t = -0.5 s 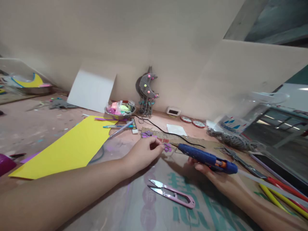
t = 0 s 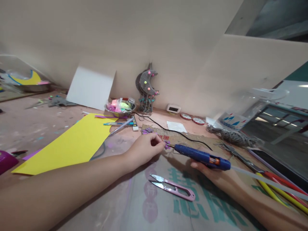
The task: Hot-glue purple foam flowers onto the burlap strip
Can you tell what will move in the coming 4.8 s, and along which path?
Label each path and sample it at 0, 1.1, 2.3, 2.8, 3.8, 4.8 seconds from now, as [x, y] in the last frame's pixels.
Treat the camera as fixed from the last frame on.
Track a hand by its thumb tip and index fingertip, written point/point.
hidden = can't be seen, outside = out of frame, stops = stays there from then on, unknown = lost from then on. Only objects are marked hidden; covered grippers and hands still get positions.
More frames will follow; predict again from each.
blue hot glue gun: [202, 157] [201, 156] [201, 155] [220, 137] [190, 121] [191, 120]
thin gray yarn strand: hidden hidden hidden [182, 145] [184, 145] [185, 172]
right hand: [190, 159]/[194, 162] [190, 158]/[188, 155] [192, 157]/[195, 161] [209, 142]/[203, 150] [199, 128]/[198, 126] [174, 142]/[170, 145]

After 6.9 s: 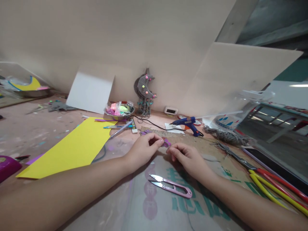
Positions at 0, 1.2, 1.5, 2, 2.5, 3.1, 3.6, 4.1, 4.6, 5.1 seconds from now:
thin gray yarn strand: [182, 172] [181, 172] [182, 173] [181, 173] [176, 166] [181, 171] stops
left hand: [163, 141]/[164, 145] [166, 145]/[166, 148] [166, 145]/[166, 149] [165, 143]/[167, 149] [166, 145]/[165, 149] [165, 145]/[165, 148] [166, 146]/[166, 150] [163, 139]/[167, 145] [158, 136]/[159, 141] [157, 139]/[160, 137]
right hand: [170, 148]/[174, 160] [171, 146]/[169, 150] [171, 146]/[168, 150] [170, 147]/[170, 152] [178, 139]/[177, 145] [172, 145]/[171, 151] [170, 148]/[170, 154] [171, 147]/[172, 154] [173, 145]/[173, 152] [173, 145]/[173, 151]

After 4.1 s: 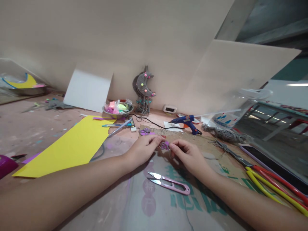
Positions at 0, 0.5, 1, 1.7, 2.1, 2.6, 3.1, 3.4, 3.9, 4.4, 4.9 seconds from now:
purple foam flower: [165, 145] [166, 144] [166, 144] [167, 144] [166, 144] [168, 142] [168, 145] [168, 146] [168, 144] [167, 142] [163, 134]
thin gray yarn strand: [179, 170] [180, 170] [180, 171] [180, 171] [180, 172] [180, 171] [180, 171] [180, 172] [177, 146] [181, 146] [170, 146]
left hand: [162, 137]/[166, 143] [156, 134]/[158, 139] [156, 137]/[159, 135] [165, 140]/[166, 145] [163, 140]/[165, 147] [166, 146]/[166, 146] [166, 147]/[165, 149] [167, 148]/[165, 151] [166, 146]/[163, 148] [165, 144]/[164, 146] [163, 136]/[162, 138]
right hand: [170, 145]/[170, 152] [172, 143]/[171, 150] [172, 143]/[171, 149] [172, 143]/[172, 150] [171, 144]/[171, 150] [172, 143]/[171, 148] [171, 144]/[170, 144] [171, 144]/[170, 148] [191, 130]/[188, 139] [197, 122]/[195, 131] [173, 153]/[172, 157]

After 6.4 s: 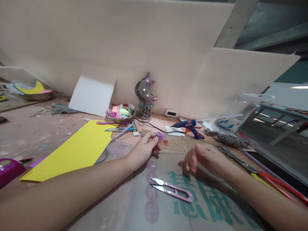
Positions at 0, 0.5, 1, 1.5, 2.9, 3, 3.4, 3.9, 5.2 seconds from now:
blue hot glue gun: [187, 125] [187, 125] [187, 125] [187, 125] [187, 125] [187, 124] [194, 122] [202, 148] [195, 155]
purple foam flower: [161, 136] [161, 136] [161, 137] [162, 137] [167, 142] [168, 143] [167, 144] stops
thin gray yarn strand: [174, 153] [169, 153] [165, 149] [181, 156] [184, 150] [183, 150] [183, 151] [176, 150] [169, 156]
left hand: [160, 137]/[158, 141] [161, 138]/[158, 142] [162, 138]/[159, 143] [161, 139]/[159, 142] [164, 144]/[163, 145] [164, 144]/[162, 146] [165, 145]/[162, 148] stops
right hand: [192, 145]/[192, 170] [181, 153]/[174, 156] [171, 152]/[167, 154] [203, 158]/[203, 164] [189, 133]/[191, 126] [186, 132]/[188, 129] [189, 129]/[188, 130] [194, 153]/[190, 152] [185, 159]/[189, 162]

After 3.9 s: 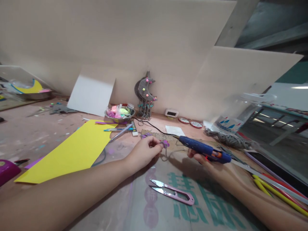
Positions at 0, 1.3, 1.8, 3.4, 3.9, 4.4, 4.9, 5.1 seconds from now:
blue hot glue gun: [203, 149] [196, 157] [196, 156] hidden [197, 154] stops
thin gray yarn strand: [177, 151] [169, 157] stops
right hand: [195, 154]/[191, 153] [186, 160]/[190, 163] [186, 160]/[192, 164] unknown

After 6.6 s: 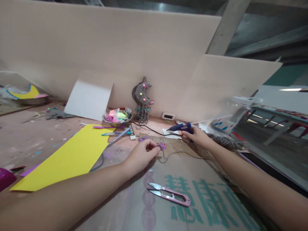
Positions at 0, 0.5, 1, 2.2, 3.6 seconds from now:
purple foam flower: [162, 146] [162, 145] [163, 148] [163, 149] [162, 153]
thin gray yarn strand: [176, 153] [166, 158] [170, 152] [169, 155] [167, 158]
left hand: [161, 148]/[157, 150] [161, 148]/[158, 150] [162, 151]/[158, 152] [162, 148]/[160, 155] [167, 159]/[164, 153]
right hand: [183, 132]/[185, 132] [175, 151]/[172, 140] [174, 153]/[172, 154] [173, 152]/[170, 152] [167, 154]/[165, 157]

